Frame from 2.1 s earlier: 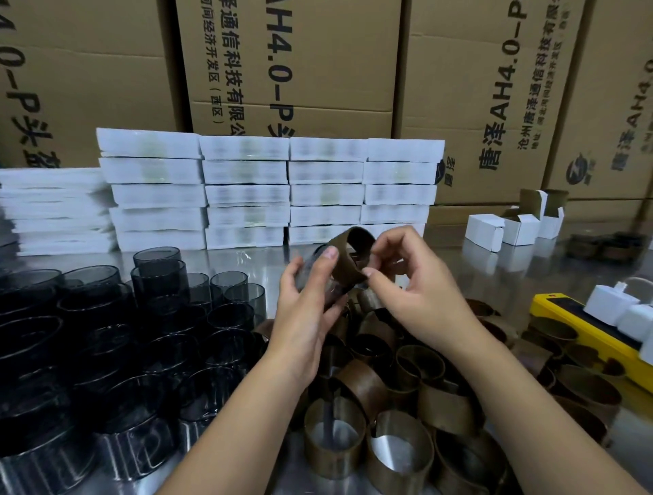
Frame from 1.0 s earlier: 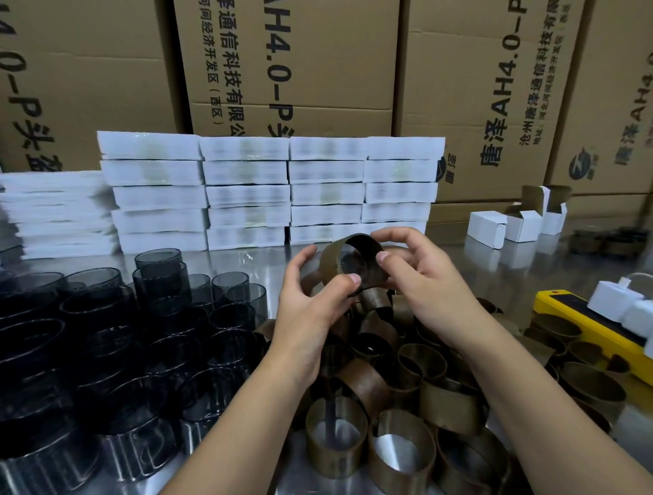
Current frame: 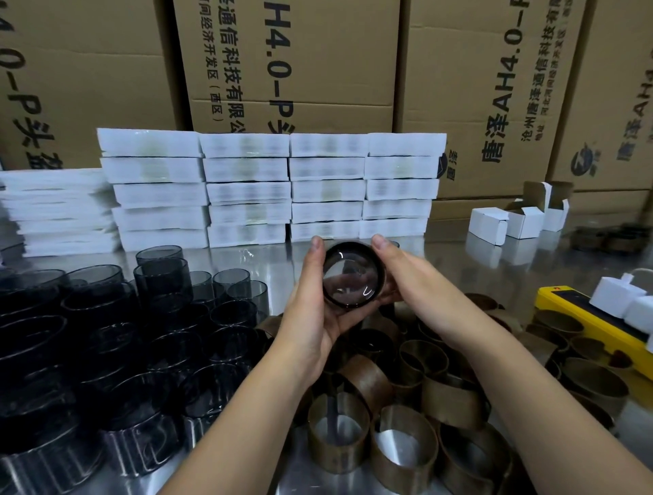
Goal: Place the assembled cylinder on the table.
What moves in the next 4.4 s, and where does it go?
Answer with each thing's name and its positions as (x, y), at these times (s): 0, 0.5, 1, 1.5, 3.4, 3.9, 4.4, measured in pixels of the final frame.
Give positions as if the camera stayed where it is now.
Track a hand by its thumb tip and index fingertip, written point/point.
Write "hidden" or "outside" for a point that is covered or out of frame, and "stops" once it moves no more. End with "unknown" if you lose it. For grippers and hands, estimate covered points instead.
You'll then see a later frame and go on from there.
smoky black glass cylinder: (352, 274) (356, 275) (356, 274) (346, 223) (348, 264) stops
brown tape ring: (353, 272) (356, 275) (357, 274) (347, 218) (348, 267) stops
smoky black glass cylinder: hidden hidden hidden hidden hidden (168, 289) (304, 202)
left hand: (325, 241)/(359, 248) (320, 238)/(366, 258) (318, 239)/(367, 256) (271, 246)/(280, 240) unknown
right hand: (371, 233)/(343, 259) (375, 233)/(349, 253) (376, 233)/(350, 256) (347, 203)/(354, 190) (163, 294)/(151, 255) (178, 285)/(180, 269) (320, 192)/(323, 197)

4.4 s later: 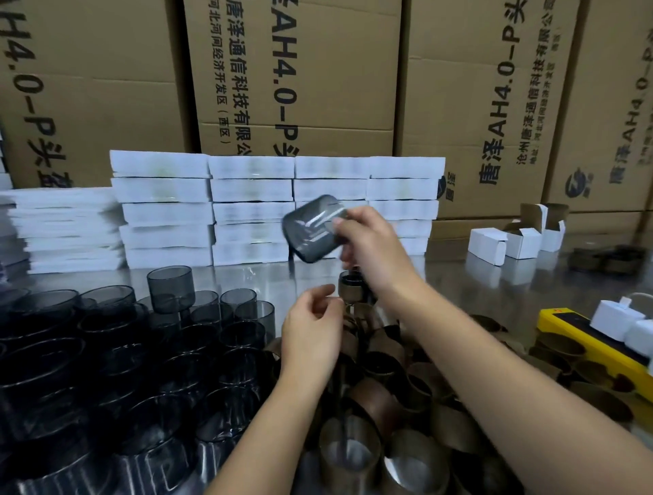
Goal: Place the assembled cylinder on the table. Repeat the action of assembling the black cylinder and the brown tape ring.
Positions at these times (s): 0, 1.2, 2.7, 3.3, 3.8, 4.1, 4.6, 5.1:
smoky black glass cylinder: (315, 229) (341, 277) (341, 292) (342, 285) (344, 290) (345, 291) (371, 289) (378, 288)
brown tape ring: hidden (378, 316) (361, 281) (372, 282) (368, 285) (369, 286) (376, 286) (380, 288)
left hand: (337, 297)/(336, 281) (331, 274)/(332, 276) (376, 294)/(331, 265) (367, 298)/(335, 264) (377, 307)/(342, 259) (375, 309)/(347, 265) (362, 294)/(352, 267) (360, 281)/(360, 271)
right hand: (330, 219)/(333, 225) (397, 324)/(359, 292) (394, 285)/(377, 283) (371, 285)/(369, 253) (382, 277)/(385, 267) (383, 277)/(383, 269) (397, 252)/(367, 274) (404, 246)/(363, 277)

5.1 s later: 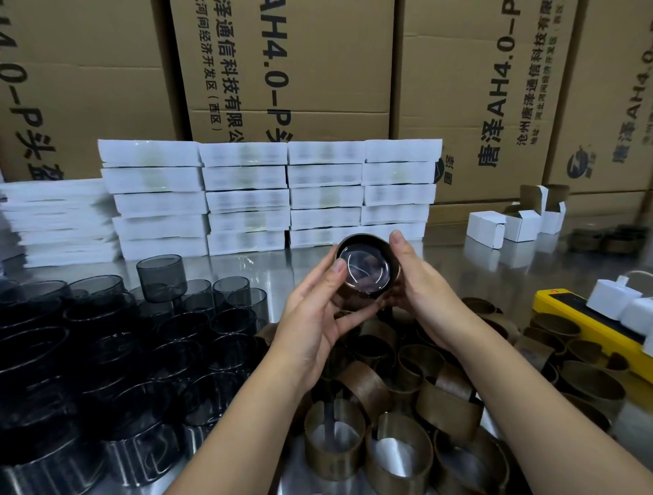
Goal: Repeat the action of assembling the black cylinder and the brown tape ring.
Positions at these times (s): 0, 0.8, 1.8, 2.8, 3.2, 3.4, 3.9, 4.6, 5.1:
smoky black glass cylinder: (363, 268) (369, 267) (385, 244) (391, 257) stops
brown tape ring: (365, 268) (370, 266) (385, 246) (391, 259) stops
smoky black glass cylinder: (210, 415) (210, 415) (210, 415) (210, 415) (210, 415) (258, 355) (349, 240) (315, 277) (295, 277)
left hand: (347, 262)/(349, 254) (347, 268)/(355, 250) (284, 268)/(291, 261) (325, 284)/(337, 275) unknown
right hand: (391, 226)/(353, 260) (384, 232)/(349, 253) (384, 232)/(379, 220) (312, 234)/(304, 233) (182, 434)/(200, 411) unknown

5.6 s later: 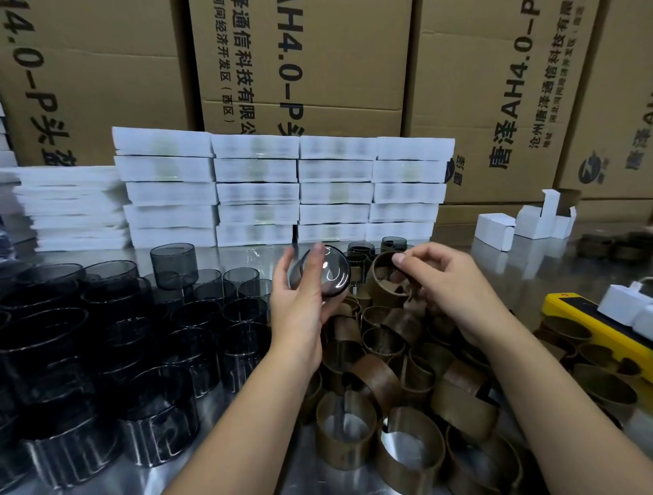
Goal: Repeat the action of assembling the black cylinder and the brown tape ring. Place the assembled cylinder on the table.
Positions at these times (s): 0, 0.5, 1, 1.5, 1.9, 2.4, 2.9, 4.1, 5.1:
smoky black glass cylinder: (320, 270) (350, 277) (343, 269) (341, 271) (371, 279) (374, 287) (373, 285) (370, 282) (382, 274)
brown tape ring: (391, 279) (377, 273) (368, 268) (367, 268) (374, 277) (375, 286) (373, 285) (371, 281) (383, 269)
left hand: (324, 246)/(303, 240) (345, 251)/(347, 250) (382, 281)/(338, 243) (376, 293)/(356, 247) (360, 252)/(365, 251) (371, 251)/(387, 263) (339, 249)/(379, 273) (341, 244)/(379, 264) (341, 260)/(358, 257)
right hand: (392, 253)/(394, 265) (391, 253)/(400, 260) (374, 267)/(381, 255) (382, 266)/(374, 250) (395, 239)/(360, 255) (389, 248)/(364, 271) (388, 249)/(368, 259) (391, 246)/(367, 253) (394, 250)/(387, 233)

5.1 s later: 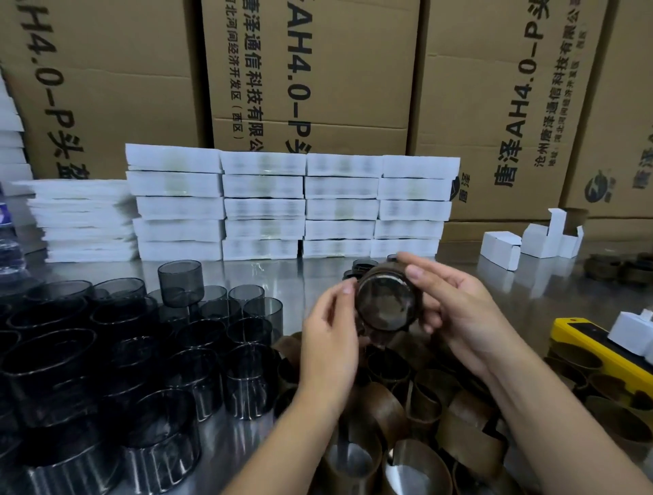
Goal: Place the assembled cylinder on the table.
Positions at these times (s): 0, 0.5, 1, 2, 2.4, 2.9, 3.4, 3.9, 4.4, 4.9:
smoky black glass cylinder: (387, 299) (334, 259) hidden hidden (328, 282) stops
brown tape ring: (388, 294) (333, 256) hidden hidden (329, 283) stops
smoky black glass cylinder: (249, 380) (249, 380) (249, 380) (315, 322) (345, 296) (299, 326) (290, 329) (288, 328) (293, 324) (291, 321)
brown tape ring: hidden hidden hidden hidden hidden (350, 346) (343, 342) (342, 343) (342, 339) (358, 288)
left hand: (346, 284)/(363, 281) (388, 418)/(419, 451) unknown
right hand: (400, 277)/(392, 257) (339, 257)/(333, 254) unknown

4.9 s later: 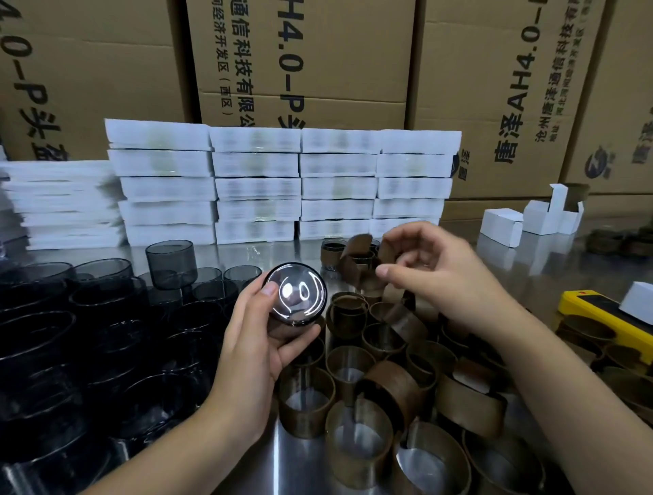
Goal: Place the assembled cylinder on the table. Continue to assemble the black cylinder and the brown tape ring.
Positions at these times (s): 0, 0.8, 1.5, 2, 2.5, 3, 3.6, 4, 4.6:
smoky black glass cylinder: (294, 298) (302, 301) (305, 298) (312, 307) (337, 308) (342, 303) (343, 318) (330, 333) (327, 285)
brown tape ring: (365, 261) (324, 257) (314, 292) (321, 306) (341, 304) (343, 302) (344, 317) (330, 331) (325, 276)
left hand: (271, 289)/(289, 272) (279, 283)/(305, 270) (306, 311)/(305, 274) (308, 330)/(311, 278) (321, 301)/(337, 290) (311, 283)/(349, 285) (310, 287)/(345, 291) (290, 282)/(335, 280) (299, 308)/(298, 259)
right hand: (372, 269)/(381, 241) (349, 272)/(336, 244) (330, 289)/(329, 252) (341, 294)/(331, 273) (357, 259)/(320, 293) (354, 256)/(330, 290) (350, 260)/(330, 290) (346, 278)/(323, 292) (319, 263)/(320, 238)

